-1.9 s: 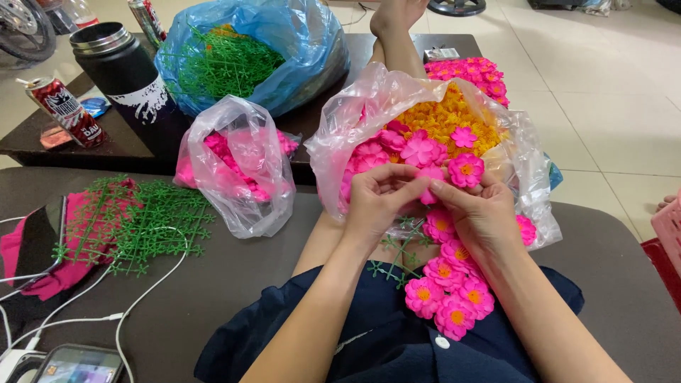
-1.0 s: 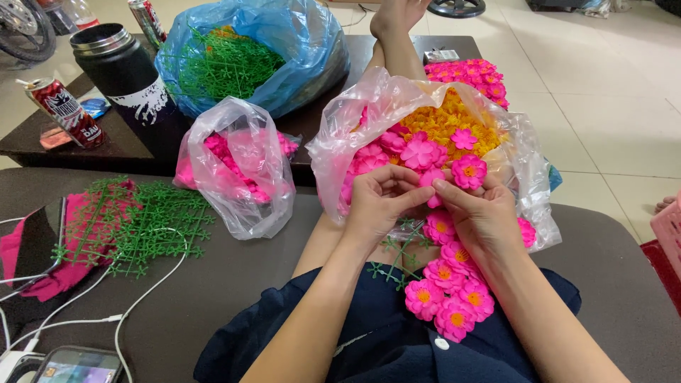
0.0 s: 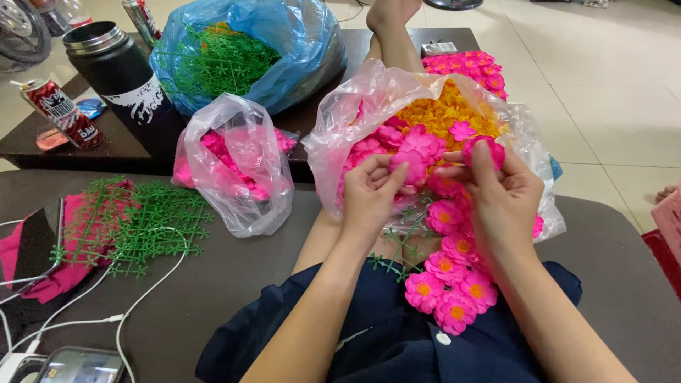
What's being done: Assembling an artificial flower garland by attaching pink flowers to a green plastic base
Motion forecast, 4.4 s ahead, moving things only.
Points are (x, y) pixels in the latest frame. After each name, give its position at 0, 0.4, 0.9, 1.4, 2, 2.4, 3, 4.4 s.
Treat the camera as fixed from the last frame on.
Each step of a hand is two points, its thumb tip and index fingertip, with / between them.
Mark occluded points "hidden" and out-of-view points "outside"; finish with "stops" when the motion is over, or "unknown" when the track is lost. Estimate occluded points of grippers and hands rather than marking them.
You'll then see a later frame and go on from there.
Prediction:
pink flower with yellow center: (484, 152) (437, 177) (432, 186) (435, 184) (436, 185) (436, 183) (438, 181) (435, 175)
large pink petal layer: (408, 167) (418, 164) (430, 168) (433, 172) stops
left hand: (404, 167)/(402, 160) (408, 164)/(410, 162) (418, 169)/(416, 167) (421, 171)/(422, 167) (426, 179)/(429, 174) (428, 182)/(431, 177) (429, 180)/(430, 176) (415, 169)/(420, 170)
right hand: (482, 142)/(470, 153) (429, 181)/(429, 167) (422, 194)/(440, 175) (426, 189)/(444, 174) (430, 201)/(440, 189) (441, 197)/(446, 185) (441, 192)/(445, 182) (433, 177)/(438, 176)

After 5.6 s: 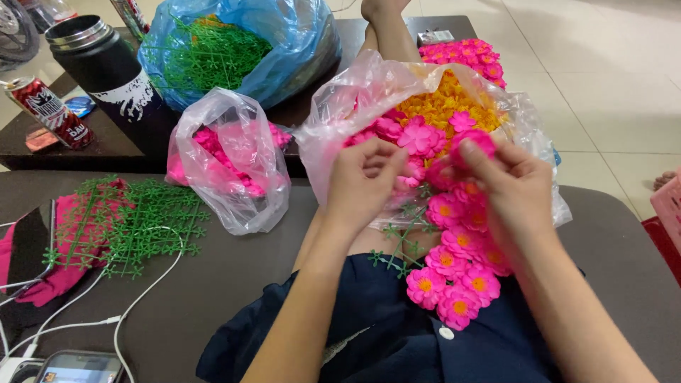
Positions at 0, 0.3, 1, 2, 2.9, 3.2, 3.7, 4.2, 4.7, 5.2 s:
pink flower with yellow center: (471, 148) (482, 147) (483, 155) (427, 188) (425, 188) (426, 187) (425, 184) (426, 182) stops
left hand: (403, 153)/(404, 158) (403, 190)/(395, 195) (432, 194)/(429, 191) (421, 182)/(418, 176) (422, 187)/(420, 173) (416, 188)/(417, 174) (409, 174)/(413, 174) (417, 169)/(415, 170) (420, 168)/(419, 170) (415, 166)/(412, 164)
right hand: (462, 143)/(466, 142) (477, 149)/(474, 144) (477, 161)/(482, 144) (423, 190)/(440, 180) (426, 193)/(436, 183) (429, 191)/(437, 183) (429, 188)/(436, 180) (430, 185)/(439, 178) (425, 185)/(436, 178) (421, 186)/(432, 176)

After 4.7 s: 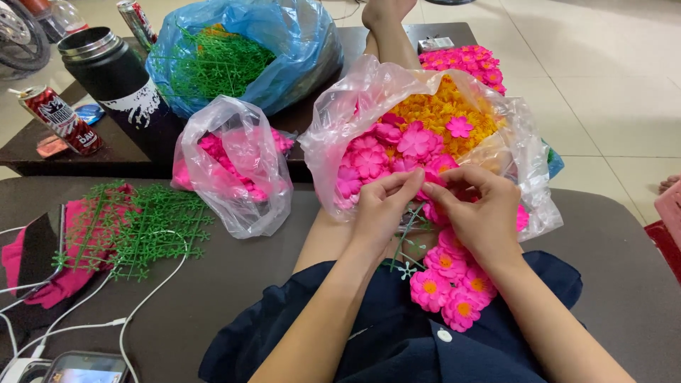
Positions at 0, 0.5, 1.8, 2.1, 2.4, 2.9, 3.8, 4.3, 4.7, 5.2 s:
green plastic grid with pink flowers: (450, 261) (450, 262) (446, 263) (447, 264) (447, 264) (446, 264) (455, 250) (474, 247) stops
pink flower with yellow center: (429, 186) (431, 185) (429, 187) (429, 187) (429, 187) (428, 188) (433, 180) (449, 201) (444, 199) (442, 198)
left hand: (420, 173)/(420, 174) (416, 171)/(413, 169) (424, 170)/(422, 181) (426, 169)/(422, 182) (425, 168)/(422, 183) (424, 167)/(420, 182) (428, 186)/(424, 172) (442, 211)/(445, 192) (449, 210)/(445, 194) (448, 210)/(443, 192)
right hand: (425, 190)/(437, 182) (422, 191)/(433, 180) (426, 191)/(436, 185) (426, 191)/(436, 186) (424, 190)/(436, 186) (423, 191)/(437, 187) (458, 157)/(460, 157) (500, 143)/(497, 139) (475, 147)/(476, 135) (459, 146)/(459, 134)

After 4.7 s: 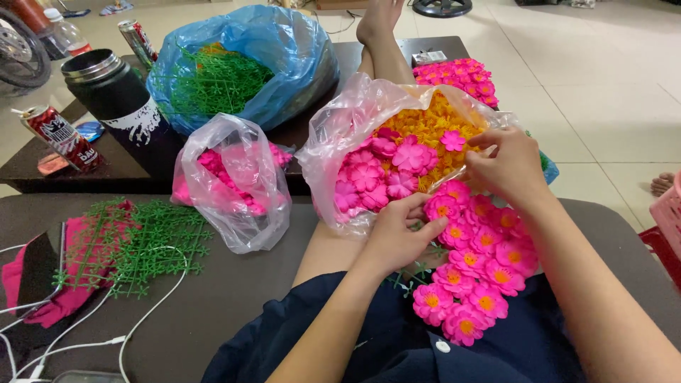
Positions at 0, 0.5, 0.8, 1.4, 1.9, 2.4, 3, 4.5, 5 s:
green plastic grid with pink flowers: (471, 259) (470, 258) (468, 257) (471, 257) (472, 259) (463, 281) stops
small pink petal layer: (452, 140) (452, 140) (452, 140) (452, 140) (441, 139) (429, 175) (417, 191) (420, 193) (427, 198)
left hand: (447, 222)/(442, 206) (446, 222)/(440, 204) (447, 222)/(440, 203) (442, 227)/(440, 205) (445, 224)/(439, 203) (408, 186)/(412, 187) (399, 188)/(400, 184) (400, 179)/(402, 184) (420, 195)/(417, 195)
right hand: (471, 159)/(472, 147) (455, 158)/(455, 146) (461, 126)/(460, 118) (472, 106)/(480, 106) (449, 136)/(456, 135) (432, 167)/(432, 171) (412, 190)/(414, 180) (419, 189)/(412, 180) (417, 189)/(422, 193)

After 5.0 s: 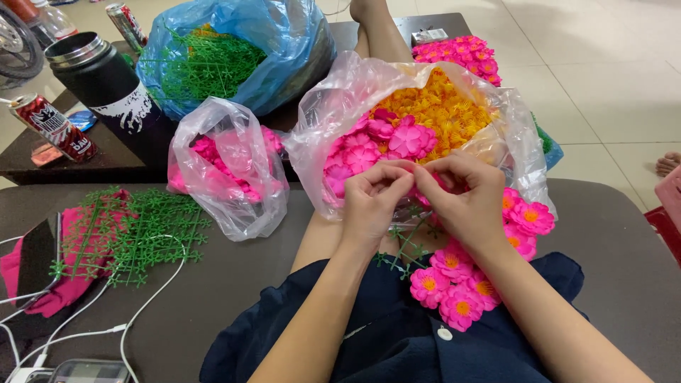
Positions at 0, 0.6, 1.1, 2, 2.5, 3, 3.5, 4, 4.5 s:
small pink petal layer: (413, 170) (397, 182) (407, 170) (406, 175) (414, 184) (396, 165) (404, 170) (407, 171) (410, 175)
yellow plastic flower center: hidden hidden hidden hidden hidden (441, 162) (408, 179) (413, 175) (415, 171)
left hand: (417, 177)/(414, 178) (394, 185)/(396, 188) (401, 176)/(392, 161) (413, 183)/(400, 170) (414, 185)/(408, 173) (383, 165)/(381, 159) (398, 171)/(396, 162) (401, 173)/(400, 164) (404, 178)/(410, 168)
right hand: (413, 170)/(419, 175) (471, 116)/(467, 129) (444, 130)/(448, 133) (414, 168)/(416, 174) (424, 164)/(420, 174) (435, 164)/(426, 147) (409, 180)/(413, 174) (412, 181)/(415, 166) (411, 182)/(415, 174)

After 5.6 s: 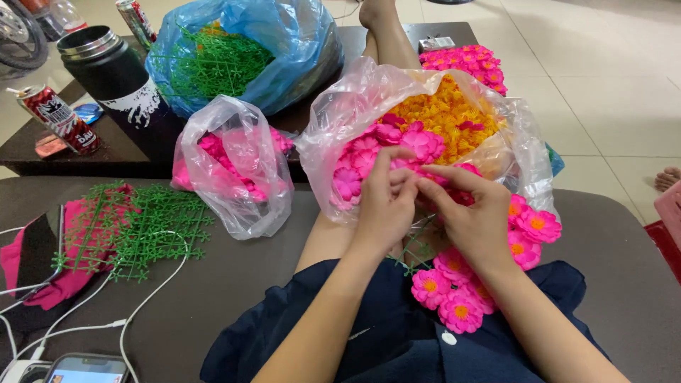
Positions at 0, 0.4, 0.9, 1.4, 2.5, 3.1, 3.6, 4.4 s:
small pink petal layer: (424, 173) (438, 180) (441, 179) (463, 160) (450, 171) stops
yellow plastic flower center: (434, 175) (437, 176) (440, 176) (462, 160) (448, 171) stops
large pink petal layer: hidden hidden hidden (423, 153) (409, 177) (412, 175) stops
left hand: (410, 181)/(413, 157) (424, 153)/(414, 133) (414, 153)/(404, 133) (419, 162)/(407, 151) (426, 184)/(415, 171) (426, 185)/(415, 179) stops
right hand: (415, 183)/(423, 168) (427, 180)/(435, 165) (430, 178)/(437, 167) (432, 172)/(461, 143) (423, 180)/(445, 157) (419, 182)/(441, 160) (427, 173)/(449, 156) (422, 174)/(445, 155)

